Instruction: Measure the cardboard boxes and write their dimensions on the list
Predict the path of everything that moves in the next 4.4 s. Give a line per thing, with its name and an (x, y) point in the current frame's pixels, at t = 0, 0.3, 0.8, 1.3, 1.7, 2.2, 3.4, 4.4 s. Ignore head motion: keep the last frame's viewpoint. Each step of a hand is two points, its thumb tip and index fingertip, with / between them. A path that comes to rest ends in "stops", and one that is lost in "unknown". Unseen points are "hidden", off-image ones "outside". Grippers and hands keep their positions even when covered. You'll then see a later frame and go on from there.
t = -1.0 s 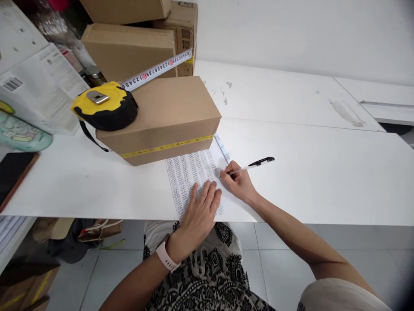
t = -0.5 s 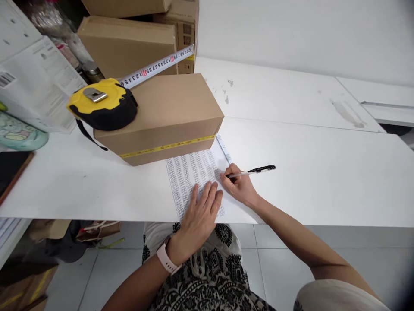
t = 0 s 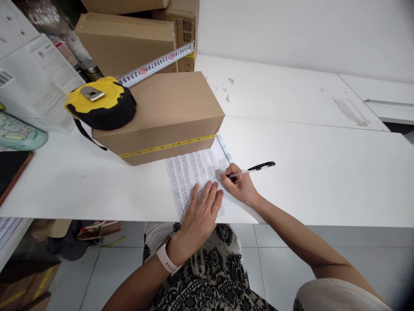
black and white pen: (249, 169) (251, 169) (251, 168) (251, 168) (251, 168) (251, 167) (254, 165) (264, 173)
left hand: (215, 211)/(221, 191) (215, 211)/(221, 191) (215, 211)/(221, 191) (215, 211)/(221, 191) (215, 211)/(221, 191) (215, 211)/(221, 191) (214, 211)/(222, 191) (220, 218)/(223, 193)
right hand: (219, 174)/(228, 179) (220, 173)/(229, 178) (220, 174)/(229, 178) (220, 173)/(229, 178) (221, 173)/(230, 177) (222, 173)/(230, 177) (224, 172)/(231, 176) (240, 157)/(240, 158)

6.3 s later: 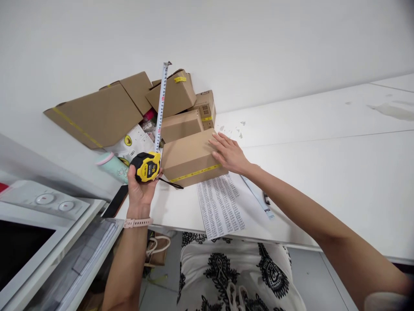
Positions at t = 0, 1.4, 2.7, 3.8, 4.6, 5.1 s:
yellow and black tape measure: (146, 167) (143, 159) (139, 161) (196, 198) (171, 214) (135, 184)
cardboard box with yellow tape: (193, 159) (189, 159) (189, 159) (189, 159) (189, 159) (187, 150)
left hand: (135, 163)/(144, 158) (141, 150)/(146, 153) (136, 152)/(141, 158) (181, 188)/(204, 187) (166, 223)/(163, 193) (124, 192)/(135, 168)
right hand: (214, 154)/(209, 144) (210, 133)/(208, 136) (208, 136)/(207, 138) (185, 134)/(192, 133) (215, 115)/(214, 119) (214, 139)/(215, 136)

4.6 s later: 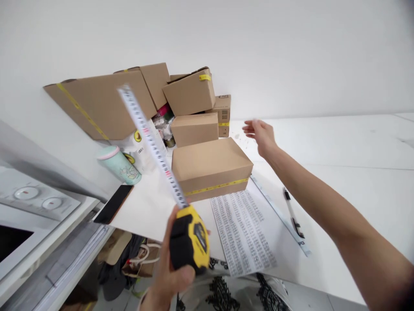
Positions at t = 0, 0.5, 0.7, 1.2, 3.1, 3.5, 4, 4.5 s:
yellow and black tape measure: (190, 240) (151, 197) (165, 198) (257, 262) (261, 222) (263, 223) (253, 228) (189, 144)
cardboard box with yellow tape: (211, 168) (216, 160) (213, 163) (203, 162) stops
left hand: (190, 259)/(178, 207) (141, 213)/(152, 175) (157, 212)/(162, 170) (254, 263)/(258, 230) (268, 208)/(258, 206) (272, 210)/(258, 205) (281, 257)/(233, 195) (204, 161)/(185, 127)
right hand: (247, 123)/(242, 127) (252, 152)/(248, 147) (246, 152)/(247, 155) (226, 131)/(221, 128) (204, 127)/(201, 137) (206, 128)/(204, 137) (235, 122)/(224, 125) (285, 193)/(293, 197)

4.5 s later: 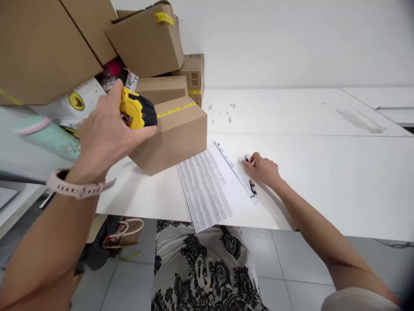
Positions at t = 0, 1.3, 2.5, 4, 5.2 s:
black and white pen: (250, 176) (255, 187) (254, 182) (253, 181) (255, 178)
left hand: (157, 131)/(127, 87) (218, 183)/(218, 178) (219, 185)/(220, 178) unknown
right hand: (244, 160)/(250, 163) (226, 183)/(231, 184) stops

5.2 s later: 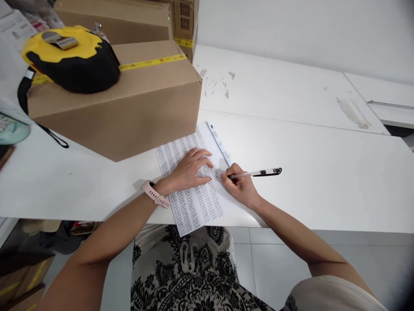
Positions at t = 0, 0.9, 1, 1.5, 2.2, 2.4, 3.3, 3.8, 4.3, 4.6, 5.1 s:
yellow and black tape measure: (72, 60) (72, 60) (72, 60) (72, 60) (72, 60) (72, 60) (72, 60) (81, 58) (57, 83) (56, 203) (57, 253)
cardboard box with yellow tape: (123, 98) (123, 98) (123, 98) (123, 98) (123, 98) (123, 98) (123, 98) (123, 98) (144, 113) (137, 145) (159, 158)
black and white pen: (252, 174) (252, 173) (253, 173) (253, 172) (255, 171) (254, 172) (248, 168) (240, 170) (250, 162) stops
left hand: (209, 178)/(210, 170) (209, 178)/(210, 170) (209, 177)/(210, 170) (208, 177)/(210, 170) (208, 177)/(210, 170) (208, 177)/(210, 170) (201, 168)/(203, 166) (110, 81)/(36, 23) (99, 110)/outside (77, 241)/outside (59, 304)/outside
right hand: (220, 176)/(228, 180) (220, 175)/(229, 180) (221, 175)/(228, 179) (221, 175)/(230, 179) (223, 173)/(231, 178) (222, 174)/(230, 178) (248, 156)/(236, 151) (248, 156)/(236, 148) (208, 141)/(196, 113) (196, 148)/(199, 108) (194, 162)/(190, 137)

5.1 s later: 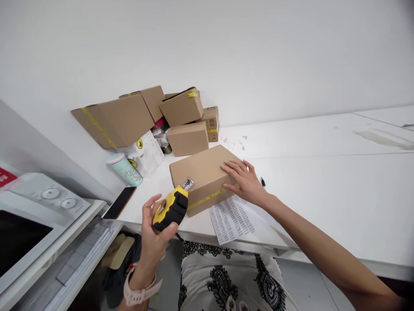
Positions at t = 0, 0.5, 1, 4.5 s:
yellow and black tape measure: (170, 210) (187, 171) (150, 181) hidden
left hand: (176, 218)/(161, 195) (185, 167)/(188, 162) (148, 172)/(151, 173) unknown
right hand: (224, 181)/(220, 167) (211, 151)/(220, 161) (232, 145)/(239, 153) (242, 161)/(239, 160)

